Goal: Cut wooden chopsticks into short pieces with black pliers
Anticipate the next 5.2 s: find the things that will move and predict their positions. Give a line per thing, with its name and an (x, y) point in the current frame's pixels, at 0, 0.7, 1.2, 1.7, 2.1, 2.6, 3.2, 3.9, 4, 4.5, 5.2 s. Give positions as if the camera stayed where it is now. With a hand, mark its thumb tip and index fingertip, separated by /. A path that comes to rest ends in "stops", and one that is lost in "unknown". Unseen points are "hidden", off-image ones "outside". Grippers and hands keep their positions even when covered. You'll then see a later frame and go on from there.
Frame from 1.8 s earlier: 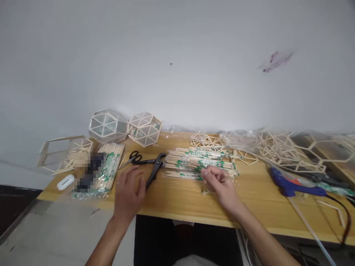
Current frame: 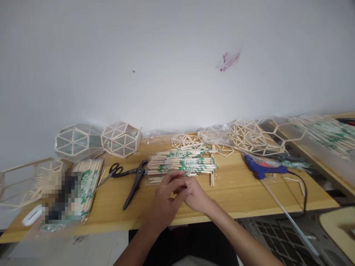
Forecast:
pair of wooden chopsticks: (184, 184) (143, 191) (114, 208) stops
clear and green chopstick wrapper: (187, 184) (187, 203) (194, 145) (180, 154) (186, 150) (186, 144) (176, 143) (188, 143) (189, 144) (181, 147) hidden
left hand: (187, 189)/(191, 186) (118, 180)/(127, 182) (138, 187)/(132, 185) (135, 185)/(129, 192) stops
right hand: (178, 192)/(176, 197) (185, 207)/(186, 215) (198, 148)/(198, 147) (181, 160)/(180, 159) (189, 152)/(188, 154) (188, 147)/(190, 148) (175, 145)/(181, 144) (189, 146)/(192, 144) (188, 146)/(193, 146) (181, 150)/(185, 148) (170, 171)/(175, 150)

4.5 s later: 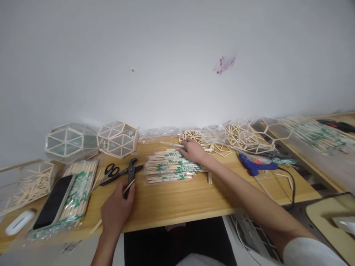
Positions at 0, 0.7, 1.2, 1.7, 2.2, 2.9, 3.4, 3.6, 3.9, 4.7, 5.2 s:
pair of wooden chopsticks: (112, 207) (112, 207) (113, 206) (113, 207) (113, 206) (114, 206) (122, 202) (155, 189) (163, 181) stops
clear and green chopstick wrapper: (179, 146) hidden hidden hidden hidden (168, 169) (176, 172) (188, 164) (178, 176) (155, 179) (54, 127)
bunch of wrapped chopsticks: (174, 165) (175, 165) (176, 164) (177, 157) (177, 137) (179, 144) stops
left hand: (133, 184)/(128, 189) (133, 185)/(128, 190) (133, 185)/(127, 190) (132, 185)/(128, 190) (132, 185)/(128, 190) (133, 186)/(128, 190) (140, 189)/(139, 187) (168, 188)/(170, 187) (171, 182)/(172, 167) (144, 183)/(147, 181) (50, 127)/(54, 127)
right hand: (179, 148)/(182, 147) (168, 169)/(173, 149) (174, 175)/(173, 161) (173, 164)/(172, 155) (176, 143)/(175, 134) (175, 168)/(173, 168) (184, 173)/(184, 175) (192, 170)/(191, 172) (182, 180)/(184, 176) (183, 187)/(183, 181) (206, 180)/(205, 176)

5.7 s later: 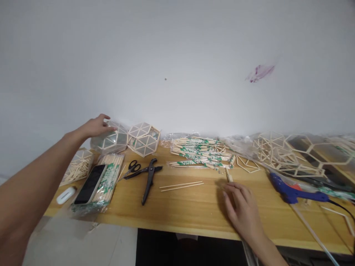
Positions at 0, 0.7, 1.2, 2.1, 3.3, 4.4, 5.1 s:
greenish polyhedral stick container: (109, 137) (91, 127) (66, 114) (150, 139) stops
pale polyhedral stick container: (144, 139) (136, 136) (117, 137) stops
small bundle of bare chopsticks: (231, 183) (231, 183) (231, 183) (232, 183) (239, 190) (233, 187) (233, 187)
left hand: (117, 128)/(109, 119) (91, 125)/(93, 119) (65, 110)/(62, 106) (154, 135)/(155, 134) (144, 134)/(146, 131) (142, 181)/(145, 183) (139, 179)/(142, 182)
right hand: (224, 192)/(222, 187) (145, 144)/(147, 143) (122, 146)/(128, 135) (230, 193)/(225, 187) (224, 173)/(224, 168) (225, 168)/(226, 170) (168, 129)/(170, 131)

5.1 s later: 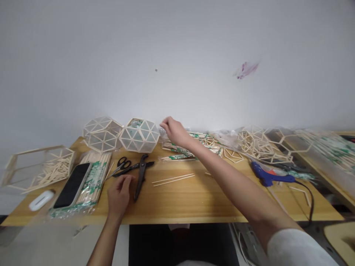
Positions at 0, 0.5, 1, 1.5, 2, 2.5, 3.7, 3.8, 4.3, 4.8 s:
black pliers: (141, 174) (141, 174) (141, 174) (141, 174) (141, 174) (142, 170) (118, 168) (117, 168) (116, 168) (114, 171)
single wooden chopstick: hidden hidden hidden hidden hidden (113, 173) hidden hidden (104, 201) (105, 202)
small bundle of bare chopsticks: (210, 174) (210, 174) (210, 174) (229, 179) stops
left hand: (130, 176)/(134, 179) (129, 176)/(133, 180) (136, 177)/(136, 178) (152, 182)/(152, 184) (149, 180)/(149, 178) (143, 178)/(131, 166) (116, 176)/(110, 175) (116, 176)/(110, 175) (117, 177)/(111, 177) (114, 181)/(109, 185)
right hand: (160, 123)/(162, 126) (143, 119)/(139, 121) (206, 165)/(202, 165) (218, 177)/(215, 173) stops

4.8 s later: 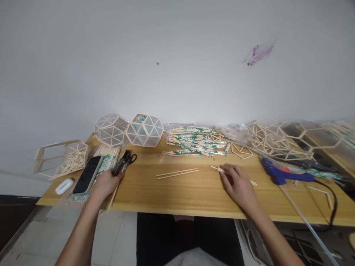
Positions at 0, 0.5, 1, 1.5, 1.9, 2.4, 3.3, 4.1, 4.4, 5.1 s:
black pliers: (121, 163) (143, 172) (183, 155) (183, 163) (174, 172) (168, 169) hidden (164, 171) (167, 173) (162, 175)
pair of wooden chopsticks: (177, 174) (177, 174) (177, 174) (177, 174) (177, 174) (177, 174) (177, 174) (179, 174) (180, 174) (181, 162)
single wooden chopstick: (115, 191) (145, 181) (178, 180) (196, 176) (196, 176) (193, 174) (172, 160) stops
left hand: (122, 173)/(118, 176) (140, 180)/(137, 182) (190, 168)/(178, 171) (190, 177)/(179, 183) (180, 185)/(174, 187) (174, 176)/(168, 186) unknown
right hand: (222, 173)/(219, 168) (222, 172)/(219, 167) (222, 172)/(220, 166) (213, 165)/(208, 167) (210, 167)/(207, 169) (209, 170)/(207, 171) (205, 171)/(205, 170) (205, 172)/(204, 172) (202, 176)/(205, 173) (191, 181)/(187, 175)

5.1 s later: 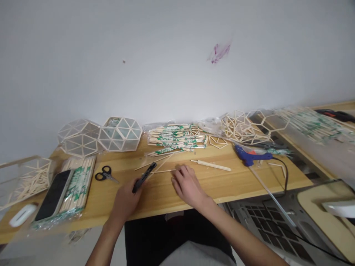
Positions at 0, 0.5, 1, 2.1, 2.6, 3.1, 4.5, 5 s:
black pliers: (144, 178) (151, 180) (152, 179) (154, 183) stops
small bundle of bare chopsticks: (211, 165) (209, 164) (201, 152) stops
left hand: (143, 181)/(144, 180) (141, 187)/(144, 180) stops
right hand: (174, 179)/(170, 174) (206, 167)/(204, 161) (196, 158)/(195, 154) (222, 173)/(223, 158) (240, 210)/(235, 198) unknown

